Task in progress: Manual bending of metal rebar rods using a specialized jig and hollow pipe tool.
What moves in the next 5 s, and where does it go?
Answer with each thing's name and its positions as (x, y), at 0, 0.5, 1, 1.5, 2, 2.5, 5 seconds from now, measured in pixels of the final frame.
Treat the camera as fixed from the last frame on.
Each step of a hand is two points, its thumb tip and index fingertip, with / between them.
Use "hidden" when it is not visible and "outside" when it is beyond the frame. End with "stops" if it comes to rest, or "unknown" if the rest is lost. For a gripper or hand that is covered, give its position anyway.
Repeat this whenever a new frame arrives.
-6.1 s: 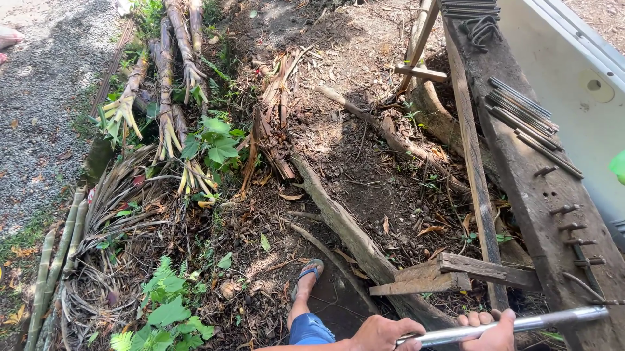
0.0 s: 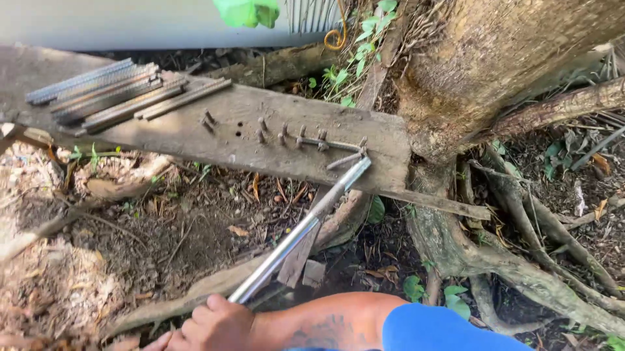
hollow silver metal pipe: (285, 249) (283, 249) (294, 259) (297, 271) (287, 287) (286, 284) (243, 230)
right hand: (186, 340)/(190, 335) (204, 334)/(214, 332) (203, 350)/(191, 350) (222, 335)/(223, 335) (230, 344)/(221, 339) outside/(217, 348) (181, 248)/(192, 251)

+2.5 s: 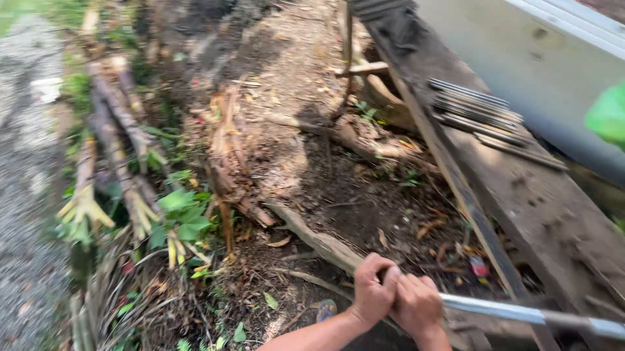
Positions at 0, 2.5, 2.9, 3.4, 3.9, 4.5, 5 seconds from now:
hollow silver metal pipe: (508, 311) (467, 240) (472, 255) (469, 264) (482, 234) (485, 231) (512, 239)
short rebar rod with bent ends: outside outside outside outside outside (607, 272) (604, 271)
left hand: (396, 268)/(393, 271) (374, 172)/(377, 173) (380, 197)/(381, 196) (361, 212)/(360, 210) (390, 162)/(388, 160) (392, 146)/(393, 149) (437, 171)/(420, 174)
right hand: (385, 292)/(391, 286) (440, 210)/(443, 218) (426, 231)/(427, 235) (435, 252)/(445, 261) (449, 211)/(455, 223) (458, 198)/(463, 213) (467, 203)/(470, 213)

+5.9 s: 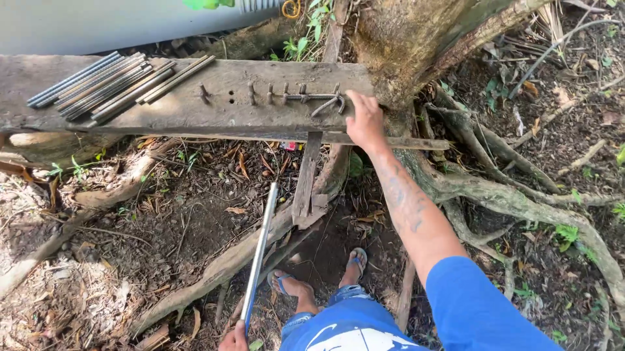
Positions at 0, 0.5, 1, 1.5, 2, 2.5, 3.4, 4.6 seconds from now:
hollow silver metal pipe: (260, 252) (262, 215) (285, 223) (277, 223) (279, 222) (281, 226) (273, 251) (284, 265)
short rebar rod with bent ends: (318, 97) (311, 86) (316, 85) (374, 75) (369, 75) (305, 75) (319, 85) (325, 93)
left hand: (242, 316)/(245, 328) (261, 300)/(259, 308) (271, 300)/(262, 309) (262, 302)/(251, 310) (263, 298)/(253, 307) (267, 301)/(259, 313) (264, 318)/(256, 326) (282, 333)/(275, 342)
right hand: (351, 118)/(350, 92) (335, 92)/(335, 80) (343, 88)/(342, 85) (397, 71)/(399, 67) (391, 70)/(388, 63) (295, 78)/(298, 74) (350, 83)/(343, 79) (352, 93)/(349, 91)

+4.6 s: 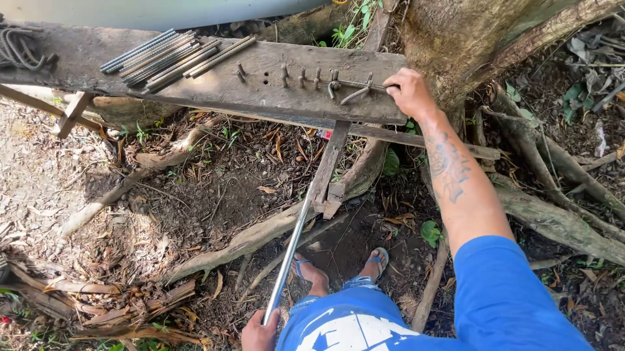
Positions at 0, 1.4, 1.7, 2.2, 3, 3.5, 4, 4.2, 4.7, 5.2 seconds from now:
hollow silver metal pipe: (291, 249) (308, 192) (308, 193) (319, 182) (356, 184) (381, 170) (392, 164) (393, 162) (400, 157) (403, 162)
short rebar rod with bent ends: (359, 85) (362, 80) (368, 78) (359, 80) (358, 80) (367, 75) (367, 77) (364, 75) stops
left hand: (276, 311)/(269, 317) (294, 274)/(294, 280) (296, 274)/(295, 283) (314, 268)/(316, 279) (384, 255)/(385, 265) (434, 231)/(429, 239) (454, 218)/(452, 227) (460, 209)/(458, 220) (476, 195)/(477, 211) (487, 195)/(487, 210)
right hand: (387, 89)/(385, 87) (392, 84)/(388, 79) (396, 85)/(394, 81) (389, 85)/(384, 80) (389, 87)/(384, 81) (393, 82)/(387, 75) (394, 82)/(388, 74) (394, 80)/(388, 72) (395, 79)/(392, 73) (393, 76)/(395, 71)

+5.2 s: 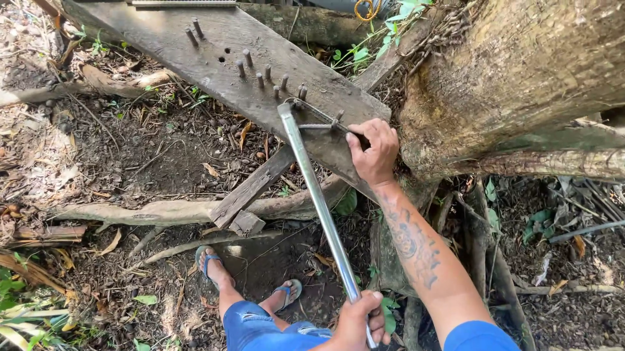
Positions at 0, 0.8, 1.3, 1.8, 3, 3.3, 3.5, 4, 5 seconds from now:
hollow silver metal pipe: (325, 219) (325, 221) (319, 238) (233, 266) (221, 240) stops
short rebar rod with bent ends: (324, 116) (321, 117) (326, 123) (312, 130) (306, 135) (311, 137) (312, 135) (305, 117) (327, 116)
left hand: (380, 294)/(372, 309) (386, 294)/(381, 309) (356, 305)/(349, 316) outside (196, 324)/(189, 326) (196, 324)/(185, 325) (195, 324)/(187, 325) (191, 326)/(184, 328) (189, 322)/(188, 323)
right hand: (349, 135)/(353, 131) (350, 136)/(353, 132) (351, 141)/(353, 135) (338, 132)/(338, 128) (310, 118)/(307, 111) (309, 114)/(306, 108) (307, 111)/(302, 105) (331, 106)/(325, 103) (352, 114)/(342, 108)

